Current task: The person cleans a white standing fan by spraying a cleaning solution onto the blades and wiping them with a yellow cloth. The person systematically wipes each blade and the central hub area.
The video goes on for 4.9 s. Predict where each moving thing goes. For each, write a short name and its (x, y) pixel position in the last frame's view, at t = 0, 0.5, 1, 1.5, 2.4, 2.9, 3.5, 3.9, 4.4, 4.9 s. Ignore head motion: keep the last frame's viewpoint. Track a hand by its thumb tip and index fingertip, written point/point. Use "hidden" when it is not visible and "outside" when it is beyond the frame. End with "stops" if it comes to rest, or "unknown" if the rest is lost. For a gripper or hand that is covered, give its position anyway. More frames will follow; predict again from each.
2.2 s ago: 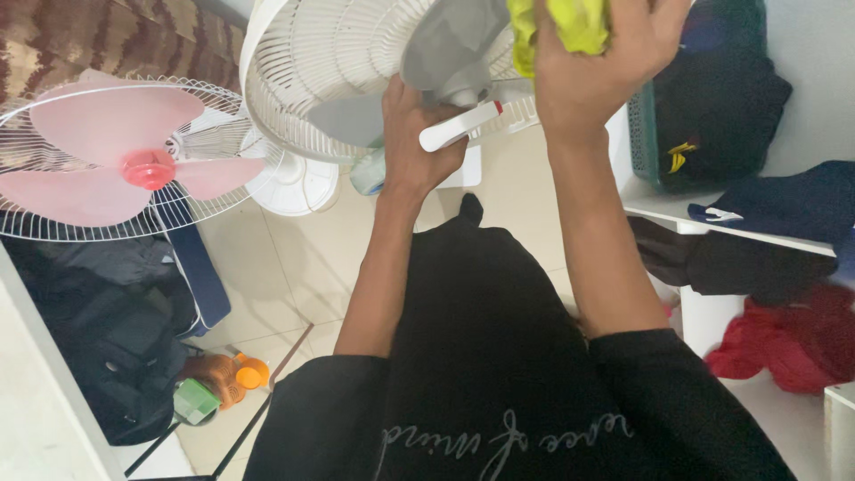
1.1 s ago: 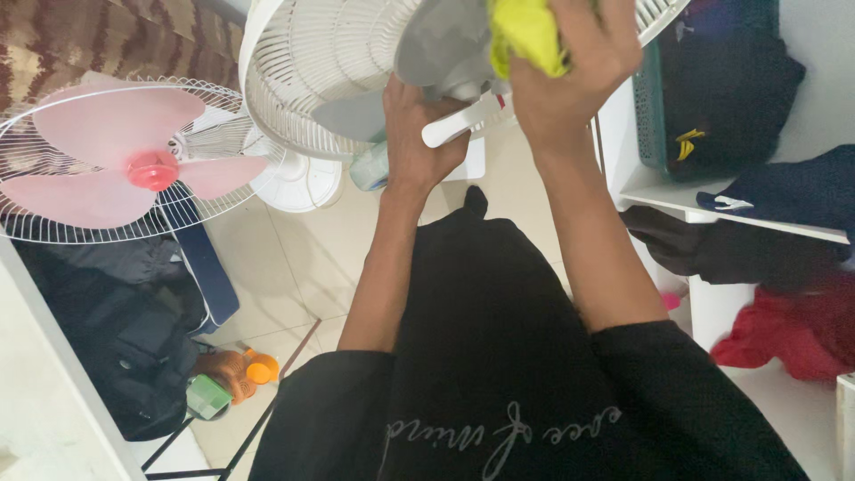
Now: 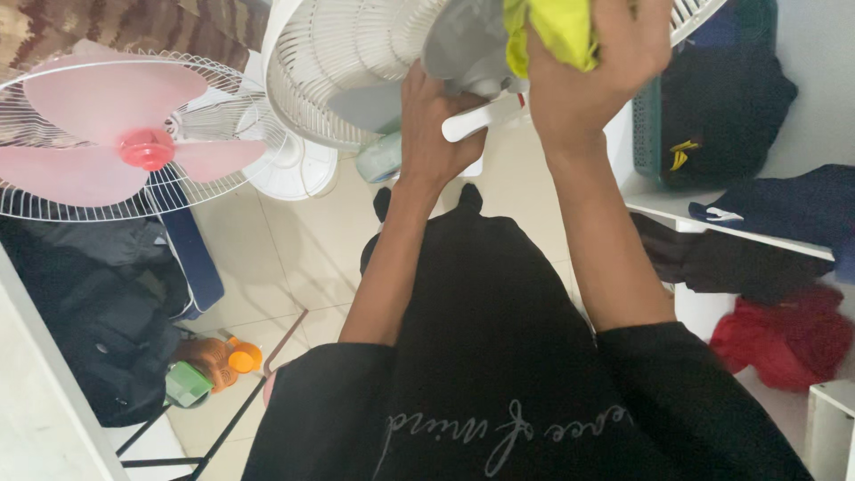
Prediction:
yellow cloth: (550, 32) (553, 28) (482, 61) (503, 54) (453, 88) (449, 95) (499, 40) (512, 30) (495, 73) (479, 99)
gray fan blade rotor: (481, 64) (480, 62) (475, 64) (476, 64) (461, 54) (459, 55) (469, 61) (470, 60) (469, 64) (465, 68)
left hand: (483, 119)/(491, 103) (480, 119)/(492, 100) (480, 118)/(493, 97) (479, 119)/(490, 97) (484, 120)/(478, 65) (486, 126)/(478, 71) (479, 123)/(485, 90) (478, 126)/(492, 104) (480, 121)/(492, 105) (482, 122)/(487, 87)
right hand: (529, 11)/outside (529, 7)/outside (475, 53)/(469, 10) (479, 46)/outside (440, 81)/(425, 56) (433, 92)/(422, 60) (478, 28)/outside (500, 24)/outside (488, 75)/(482, 45) (505, 101)/(464, 81)

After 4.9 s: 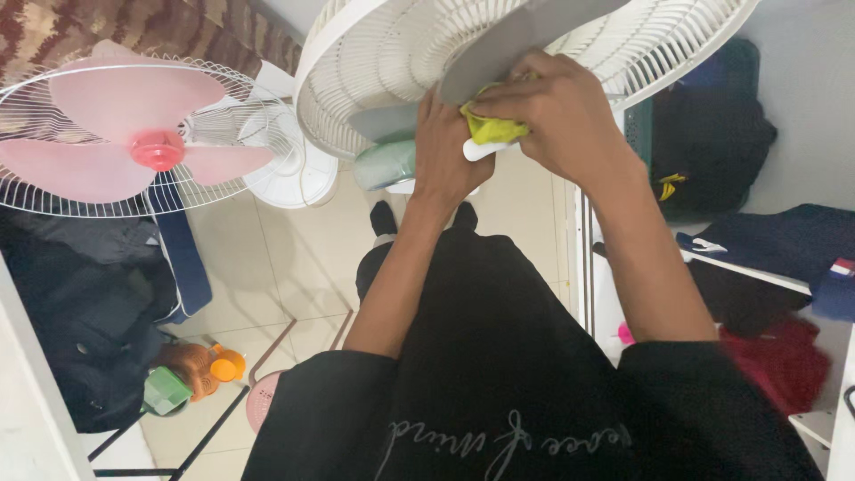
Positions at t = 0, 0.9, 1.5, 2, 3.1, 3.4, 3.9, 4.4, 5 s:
yellow cloth: (492, 122) (538, 116) (536, 109) (537, 106) (510, 123) (524, 117) (529, 110) (515, 121) (526, 120)
left hand: (490, 142)/(497, 110) (490, 146)/(499, 132) (496, 142)/(500, 130) (498, 144)/(502, 127) (497, 149)/(491, 135) (498, 148)/(496, 132) stops
right hand: (516, 124)/(479, 103) (549, 121)/(520, 100) (555, 113)/(527, 94) (555, 109)/(534, 86) (516, 128)/(502, 121) (542, 120)/(523, 111) (534, 115)/(516, 99) (524, 127)/(508, 107) (527, 131)/(518, 106)

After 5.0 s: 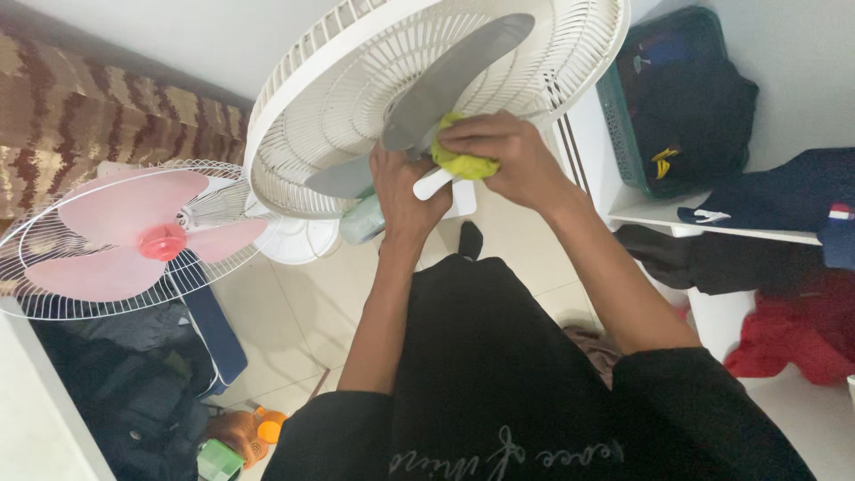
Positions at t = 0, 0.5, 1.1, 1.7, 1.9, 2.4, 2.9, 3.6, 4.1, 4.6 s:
yellow cloth: (462, 151) (464, 148) (484, 112) (465, 98) (448, 114) (445, 84) (464, 87) (535, 70) (503, 61) (513, 74)
gray fan blade rotor: (421, 136) (421, 136) (435, 132) (429, 131) (421, 133) (420, 130) (437, 128) stops
right hand: (467, 160)/(450, 141) (462, 155)/(446, 135) (479, 117)/(476, 94) (459, 107)/(463, 68) (444, 117)/(441, 77) (445, 106)/(430, 51) (469, 83)/(436, 46) (542, 37)/(520, 16) (498, 44)/(493, 10) (501, 34)/(505, 6)

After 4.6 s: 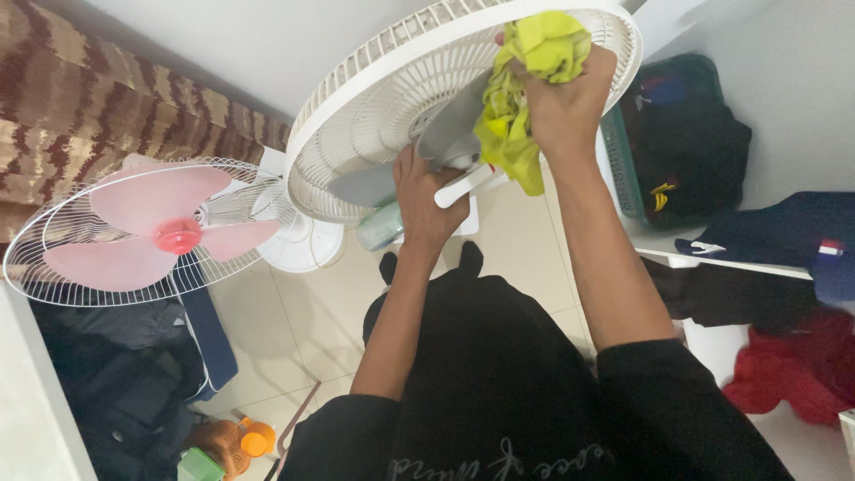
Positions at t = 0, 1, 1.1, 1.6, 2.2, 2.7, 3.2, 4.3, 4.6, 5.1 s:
yellow cloth: (526, 96) (472, 88) (477, 89) (446, 114) (459, 126) (462, 111) (493, 139) (455, 143) (460, 154) (457, 141)
spray bottle with white trigger head: (422, 206) (420, 202) (420, 204) (423, 207) (423, 207) (421, 207) (420, 208) (438, 205) stops
right hand: (517, 59)/(522, 34) (488, 78)/(469, 38) (484, 80)/(466, 41) (436, 117)/(434, 64) (441, 79)/(447, 61) (446, 82)/(451, 53) (483, 84)/(482, 63) (467, 132)/(455, 123) (460, 163)/(455, 129) (455, 126)/(462, 114)

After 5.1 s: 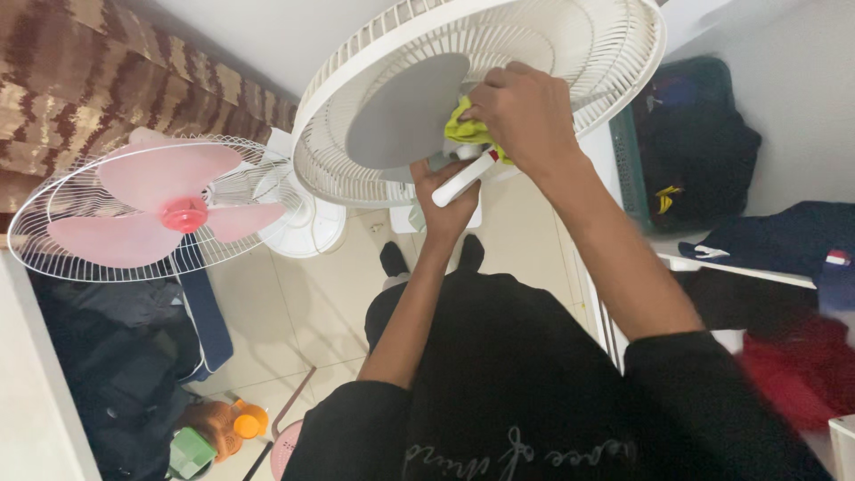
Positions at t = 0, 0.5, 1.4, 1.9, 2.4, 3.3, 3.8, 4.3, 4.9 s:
yellow cloth: (470, 128) (526, 220) (493, 200) (501, 203) (498, 201) (498, 202) (499, 201) (503, 204) (487, 194)
spray bottle with white trigger head: (449, 192) (452, 205) (440, 240) (436, 242) (393, 214) (403, 228) (406, 234) (442, 222) (443, 235)
gray fan blade rotor: (454, 128) (467, 144) (466, 144) (469, 146) (468, 143) (468, 146) (469, 146) (471, 147) (472, 140)
left hand: (473, 180)/(477, 160) (470, 197)/(476, 175) (471, 236)/(462, 189) (465, 221)/(457, 193) (419, 190)/(422, 166) (428, 203)/(430, 182) (430, 207)/(437, 182) (467, 201)/(469, 174) (460, 201)/(467, 173)
right hand: (469, 113)/(477, 102) (515, 170)/(513, 155) (472, 170)/(495, 137) (478, 171)/(499, 135) (477, 172)/(498, 137) (476, 173)/(500, 138) (478, 173)/(500, 137) (481, 171)/(500, 135) (468, 173)/(492, 130)

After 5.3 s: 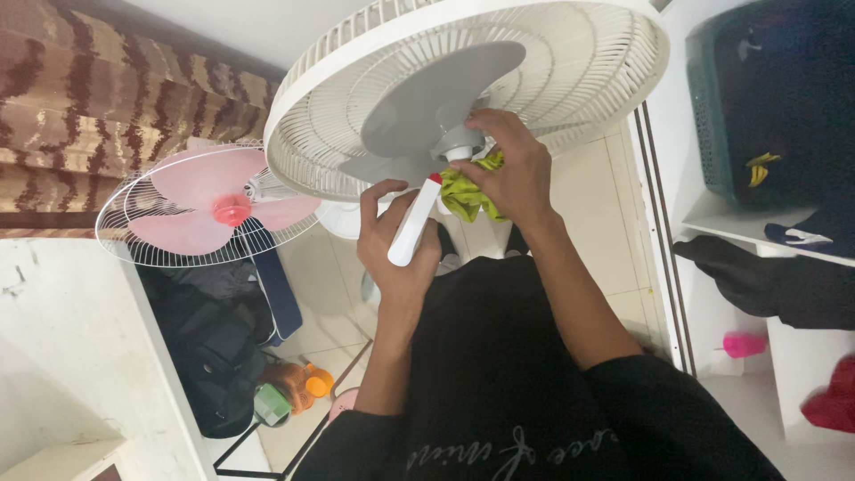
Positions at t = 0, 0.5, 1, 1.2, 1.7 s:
spray bottle with white trigger head: (403, 240) (404, 234) (437, 242) (443, 238) (443, 233)
left hand: (421, 213)/(423, 186) (426, 216)/(425, 184) (471, 236)/(447, 185) (473, 241)/(447, 176) (474, 233)/(462, 172)

